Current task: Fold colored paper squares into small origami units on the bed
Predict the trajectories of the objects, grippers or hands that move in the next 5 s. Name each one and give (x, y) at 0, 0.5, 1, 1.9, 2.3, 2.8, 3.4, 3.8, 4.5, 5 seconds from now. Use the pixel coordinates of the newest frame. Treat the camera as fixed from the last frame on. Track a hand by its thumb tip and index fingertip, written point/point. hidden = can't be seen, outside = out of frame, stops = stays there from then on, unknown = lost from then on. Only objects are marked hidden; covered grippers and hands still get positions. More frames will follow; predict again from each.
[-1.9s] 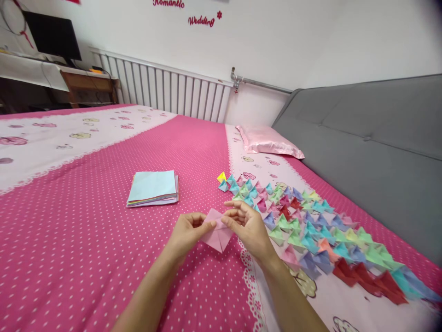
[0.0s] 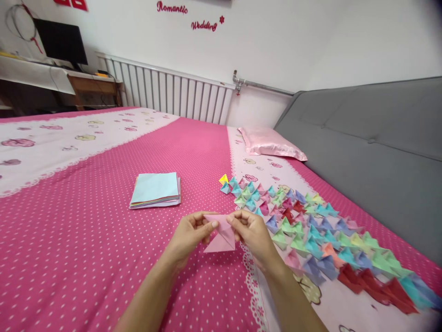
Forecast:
pink origami paper: (221, 233) (215, 234) (216, 239) (229, 239) (221, 214) (222, 216) (217, 218) (216, 215) (214, 219) (213, 215)
left hand: (220, 222)/(220, 219) (217, 218)/(211, 233) (212, 212)/(207, 238) (226, 235)/(232, 225) (218, 220)/(216, 220) (222, 225)/(221, 223) (220, 226)/(222, 222) (218, 219)/(223, 221) (220, 226)/(223, 223) (216, 220)/(218, 217)
right hand: (229, 217)/(229, 222) (230, 214)/(220, 219) (223, 223)/(222, 229) (224, 227)/(219, 231) (238, 207)/(229, 209) (230, 217)/(226, 208) (233, 222)/(222, 214) (228, 222)/(222, 218) (225, 221)/(223, 219) (232, 217)/(230, 217)

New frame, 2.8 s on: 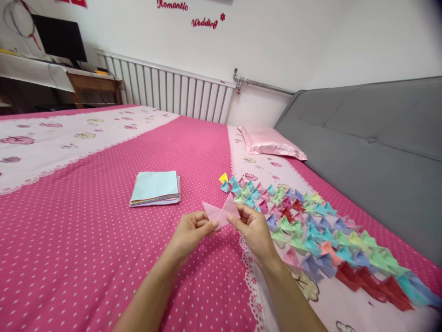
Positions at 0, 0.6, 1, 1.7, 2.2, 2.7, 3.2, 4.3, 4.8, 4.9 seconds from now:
pink origami paper: (222, 214) (216, 216) (215, 213) (213, 217) (213, 213) (213, 208) (214, 213) (222, 220) (228, 229) (228, 230)
left hand: (221, 223)/(221, 221) (219, 224)/(222, 220) (217, 217)/(222, 219) (219, 224)/(222, 221) (216, 218)/(217, 215) (211, 213)/(207, 206) (212, 214)/(210, 209) (221, 221)/(218, 215) stops
right hand: (229, 215)/(226, 207) (233, 220)/(222, 212) (228, 220)/(221, 216) (225, 219)/(222, 217) (231, 215)/(229, 215) (228, 220)/(227, 212) (226, 226)/(224, 217) (225, 221)/(228, 198) (224, 225)/(218, 221) (225, 223)/(222, 219)

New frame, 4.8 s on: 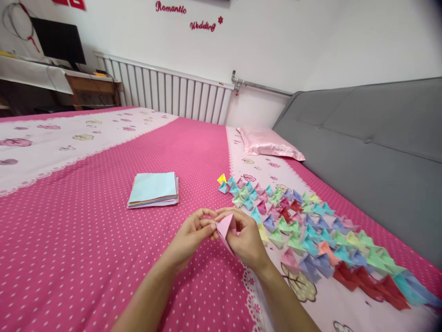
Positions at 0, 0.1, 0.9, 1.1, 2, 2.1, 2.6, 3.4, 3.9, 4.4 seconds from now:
pink origami paper: (225, 230) (226, 231) (235, 220) (231, 218) (214, 211) (214, 215) (223, 219) (226, 229) (228, 228) (218, 227)
left hand: (219, 223)/(218, 217) (220, 223)/(219, 217) (231, 234)/(229, 223) (227, 227)/(227, 216) (221, 221)/(225, 209) (221, 220)/(225, 209) (229, 226)/(231, 220) (235, 240)/(234, 252) (235, 240)/(236, 254) (223, 224)/(223, 235)
right hand: (221, 226)/(215, 222) (222, 224)/(219, 220) (234, 217)/(232, 211) (232, 217)/(228, 210) (221, 229)/(209, 204) (223, 230)/(216, 199) (227, 217)/(229, 222) (232, 214)/(236, 227) (233, 214)/(235, 225) (227, 217)/(222, 213)

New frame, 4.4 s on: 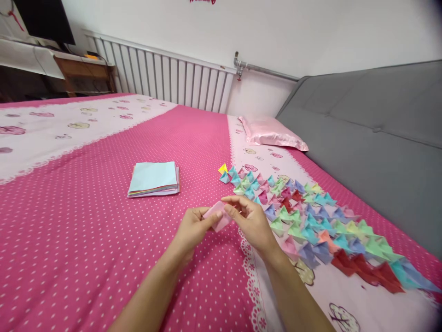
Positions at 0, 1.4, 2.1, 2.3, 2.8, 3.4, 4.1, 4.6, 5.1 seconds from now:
pink origami paper: (218, 216) (214, 217) (218, 217) (219, 217) (221, 213) (218, 225) (226, 219) (229, 220) (223, 202)
left hand: (223, 213)/(223, 224) (213, 208)/(216, 214) (216, 210)/(221, 220) (217, 208)/(227, 217) (220, 209)/(227, 213) (220, 210)/(221, 215) (221, 212)/(221, 213) (224, 217)/(223, 219) (221, 213)/(217, 212)
right hand: (227, 206)/(223, 202) (226, 223)/(216, 215) (220, 216)/(218, 216) (223, 213)/(221, 215) (227, 207)/(227, 208) (223, 214)/(219, 212) (232, 206)/(232, 198) (234, 206)/(233, 212) (226, 210)/(226, 201)

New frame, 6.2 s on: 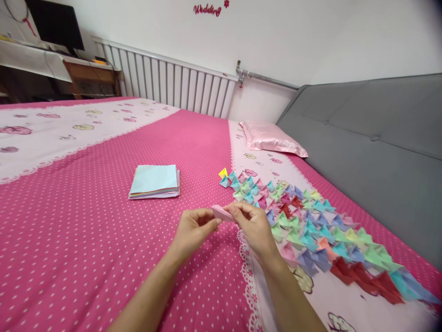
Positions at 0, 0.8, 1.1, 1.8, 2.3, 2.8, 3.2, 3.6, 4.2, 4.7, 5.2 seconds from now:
pink origami paper: (222, 213) (218, 211) (218, 207) (219, 213) (221, 223) (218, 211) (218, 213) (217, 213) (224, 221) (228, 215) (212, 208)
left hand: (223, 221)/(224, 219) (223, 218)/(222, 217) (220, 213)/(219, 215) (222, 221)/(221, 226) (227, 227)/(226, 234) (216, 211)/(218, 215) (215, 211)/(218, 214) (216, 211)/(219, 215) (223, 215)/(228, 218) (233, 226)/(239, 218) (212, 209)/(220, 209)
right hand: (231, 206)/(225, 209) (228, 212)/(219, 215) (230, 211)/(224, 207) (227, 214)/(224, 217) (225, 217)/(225, 224) (224, 213)/(221, 203) (225, 213)/(220, 205) (223, 217)/(220, 207) (225, 218)/(218, 205) (232, 214)/(221, 208) (224, 218)/(213, 201)

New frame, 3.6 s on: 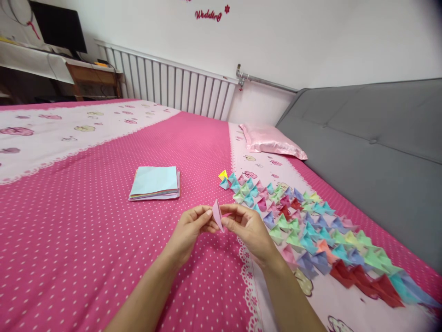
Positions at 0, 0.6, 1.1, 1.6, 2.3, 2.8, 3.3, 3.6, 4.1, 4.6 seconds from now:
pink origami paper: (218, 215) (224, 222) (228, 217) (212, 210) (221, 218) (221, 219) (227, 221) (228, 222) (221, 213) (220, 213)
left hand: (216, 212)/(219, 217) (223, 217)/(228, 220) (233, 228)/(239, 220) (212, 211)/(220, 211) (229, 223)/(230, 227) (229, 224)/(228, 234) (231, 230)/(225, 233) (231, 232)/(226, 237) (225, 222)/(221, 225) (221, 217)/(220, 211)
right hand: (223, 219)/(221, 209) (225, 220)/(218, 207) (232, 216)/(221, 210) (224, 220)/(213, 203) (224, 215)/(222, 213) (226, 212)/(227, 221) (232, 207)/(237, 221) (231, 208)/(237, 221) (227, 212)/(225, 206) (224, 214)/(219, 211)

